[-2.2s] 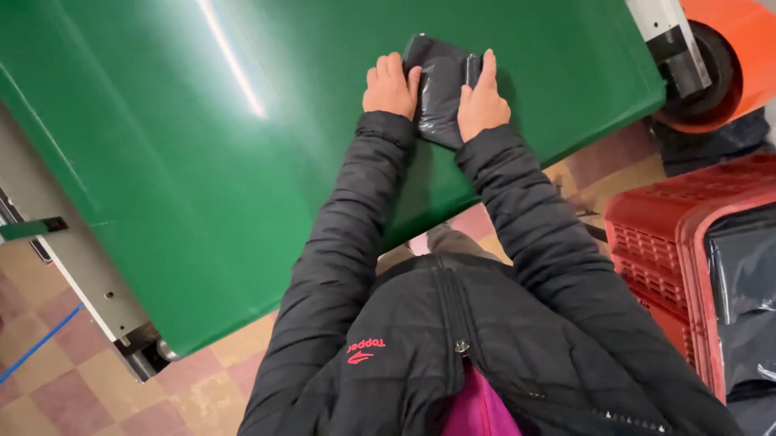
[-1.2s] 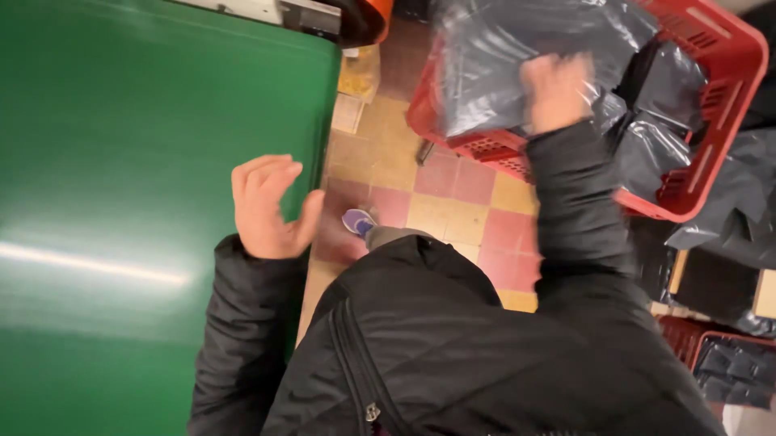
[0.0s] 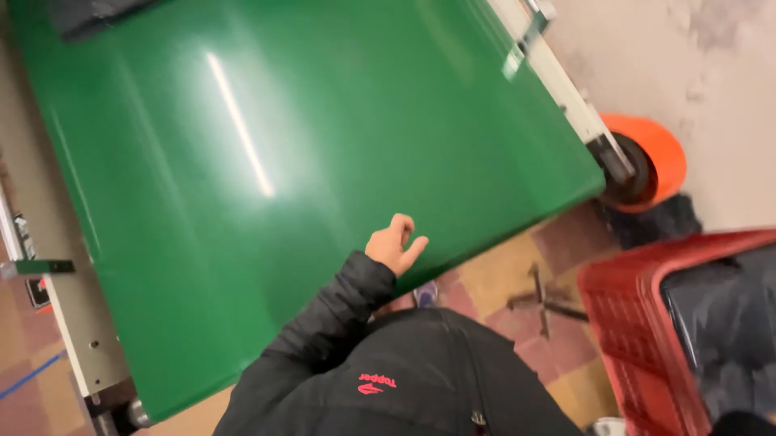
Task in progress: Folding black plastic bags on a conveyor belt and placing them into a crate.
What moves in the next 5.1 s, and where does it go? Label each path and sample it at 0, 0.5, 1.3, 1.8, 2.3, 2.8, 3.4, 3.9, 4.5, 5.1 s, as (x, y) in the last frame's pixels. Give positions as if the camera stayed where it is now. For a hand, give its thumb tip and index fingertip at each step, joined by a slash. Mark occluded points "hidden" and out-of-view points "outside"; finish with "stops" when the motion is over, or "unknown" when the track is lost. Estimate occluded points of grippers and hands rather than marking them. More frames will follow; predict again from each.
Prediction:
black plastic bag: hidden (363, 2) (404, 138) (392, 190) (396, 168) (380, 159) (393, 186) (420, 200) (414, 205) (378, 192)
black plastic bag: (97, 15) (97, 15) (97, 15) (97, 15) (97, 15) (97, 15) (97, 15) (97, 15) (97, 15) outside
left hand: (424, 239)/(410, 227) (408, 232)/(402, 231) (419, 275)/(416, 231) (361, 278)/(367, 268) (325, 124)/(316, 126) (403, 177)/(403, 154) (346, 219)/(330, 196) (395, 220)/(395, 221) (372, 213)/(358, 207) (223, 304)/(211, 286)

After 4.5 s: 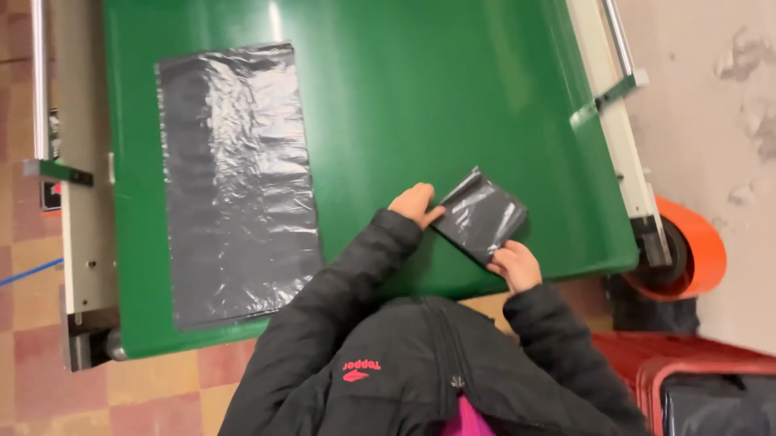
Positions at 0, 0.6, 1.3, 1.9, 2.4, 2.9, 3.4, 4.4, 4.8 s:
black plastic bag: (480, 217) (450, 194) (450, 194) (450, 194) (450, 194) (450, 194) (450, 194) (469, 190) (468, 190)
black plastic bag: (239, 185) (190, 132) (237, 164) (263, 157) (251, 164) (253, 190) (317, 201) (466, 189) (473, 187)
left hand: (440, 214)/(425, 203) (267, 261)/(260, 240) (199, 209)/(199, 203) (208, 114)/(199, 109) (201, 162)/(236, 154) (232, 234)/(224, 213) (289, 196)/(295, 214) (438, 166)/(430, 163) (458, 170)/(445, 159)
right hand: (496, 255)/(493, 242) (277, 247)/(270, 213) (341, 196)/(344, 193) (303, 114)/(306, 90) (299, 164)/(291, 158) (321, 213)/(315, 206) (322, 257)/(314, 249) (481, 195)/(515, 182) (482, 198)/(512, 179)

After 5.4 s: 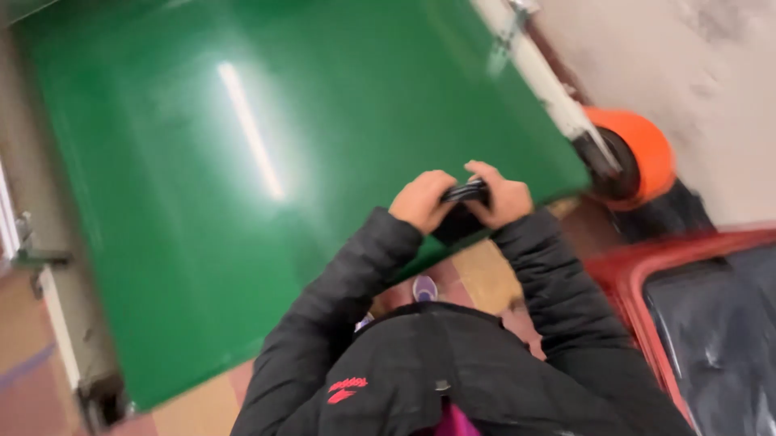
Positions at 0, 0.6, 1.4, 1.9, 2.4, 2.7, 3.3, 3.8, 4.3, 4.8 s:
black plastic bag: (461, 208) outside hidden hidden hidden hidden hidden hidden hidden hidden
black plastic bag: (461, 208) outside hidden hidden hidden hidden hidden hidden hidden hidden
black plastic bag: hidden hidden hidden (372, 24) (372, 24) (434, 128) (419, 137) (413, 143) (400, 134) (422, 159)
left hand: (454, 200)/(455, 187) (417, 187)/(414, 173) (353, 213)/(349, 228) (324, 261)/(315, 265) (415, 236)/(402, 208) (438, 249)/(431, 203) (396, 240)/(395, 235) (339, 107)/(330, 104) (436, 159)/(427, 129) (333, 174)/(355, 168)
right hand: (465, 198)/(478, 158) outside (498, 173)/(499, 161) (457, 182)/(460, 169) (502, 148)/(522, 131) (518, 176)/(549, 158) (555, 163)/(546, 160) (448, 85)/(456, 77) (426, 89)/(423, 77) (481, 160)/(474, 154)

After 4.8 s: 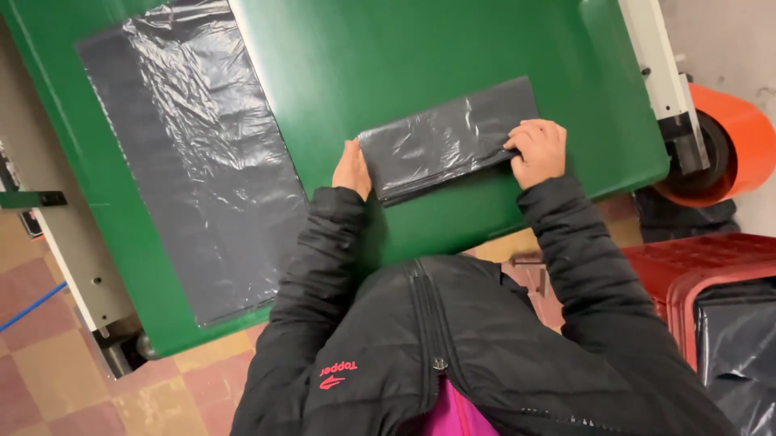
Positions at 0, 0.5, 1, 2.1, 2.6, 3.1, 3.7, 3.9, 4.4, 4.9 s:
black plastic bag: (446, 140) (470, 150) (500, 154) (456, 150) stops
black plastic bag: (196, 157) (196, 157) (196, 157) (225, 199) (261, 198) (288, 185) (276, 186) (280, 177) (291, 195) (326, 162)
left hand: (341, 148)/(366, 137) (428, 206)/(424, 201) (469, 145)/(452, 144) (263, 297)/(253, 292) (177, 282)/(174, 273) (170, 154)/(165, 154) (162, 184)/(214, 164) (165, 196)/(199, 177) (254, 251)/(252, 250) (276, 167)/(274, 178)
right hand: (517, 151)/(509, 145) (450, 216)/(437, 192) (518, 169)/(502, 160) (286, 294)/(251, 271) (330, 210)/(333, 205) (266, 119)/(260, 92) (261, 172)/(252, 171) (287, 196)/(281, 196) (278, 251)/(251, 236) (333, 183)/(326, 178)

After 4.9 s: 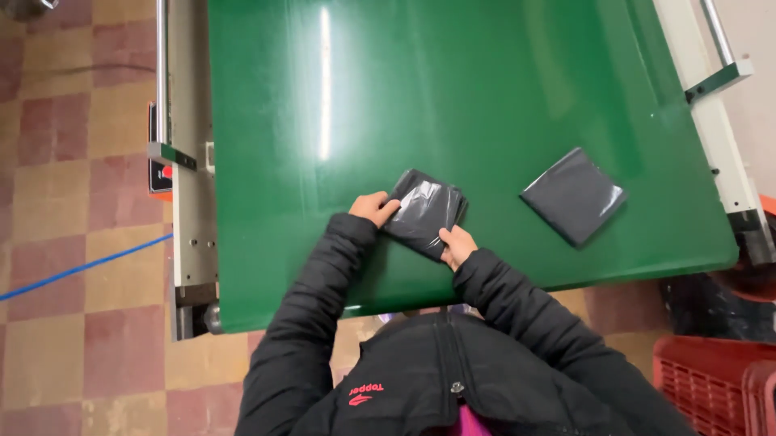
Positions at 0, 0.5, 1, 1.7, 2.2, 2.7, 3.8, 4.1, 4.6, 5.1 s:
black plastic bag: (574, 196) (574, 196) (574, 196) (590, 216) (623, 263) (735, 367) hidden hidden hidden hidden
black plastic bag: (424, 213) (432, 237) (550, 214) (587, 218) (620, 263) (749, 371) hidden hidden hidden hidden
black plastic bag: hidden hidden hidden hidden hidden hidden outside outside (714, 107) outside
left hand: (399, 204)/(388, 214) (413, 221)/(400, 215) (530, 195)/(518, 190) (594, 193)/(574, 175) (625, 247)/(626, 230) (730, 309)/(761, 292) (580, 257)/(556, 266) (578, 272)/(560, 256) (567, 281)/(576, 231) (559, 272)/(558, 265)
right hand: (441, 231)/(433, 225) (445, 247)/(441, 238) (574, 225)/(611, 208) (605, 225)/(636, 204) (643, 252)/(702, 212) (764, 393)/outside (651, 269)/(676, 248) (660, 207)/(692, 192) (641, 225)/(681, 219) (712, 244)/(712, 236)

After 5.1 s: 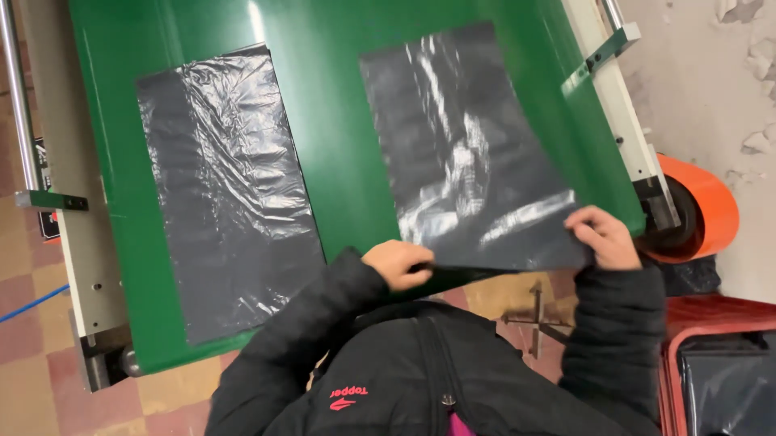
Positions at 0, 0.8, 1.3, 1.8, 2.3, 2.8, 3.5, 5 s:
black plastic bag: (467, 157) (450, 119) (451, 165) (464, 184) (462, 182) (456, 180) (430, 206) (430, 206)
black plastic bag: (230, 194) (230, 194) (230, 194) (230, 194) (230, 194) (230, 194) (158, 221) (225, 210)
left hand: (426, 271)/(428, 262) (393, 113)/(381, 103) (371, 156)/(408, 151) (407, 221)/(391, 198) (437, 202)/(434, 199) (419, 172)/(399, 166) (239, 312)/(231, 303) (176, 187)/(162, 179)
right hand: (578, 220)/(578, 211) (473, 99)/(480, 68) (505, 153)/(500, 147) (508, 203)/(503, 193) (462, 230)/(454, 219) (488, 202)/(491, 188) (252, 326)/(232, 288) (238, 157)/(238, 145)

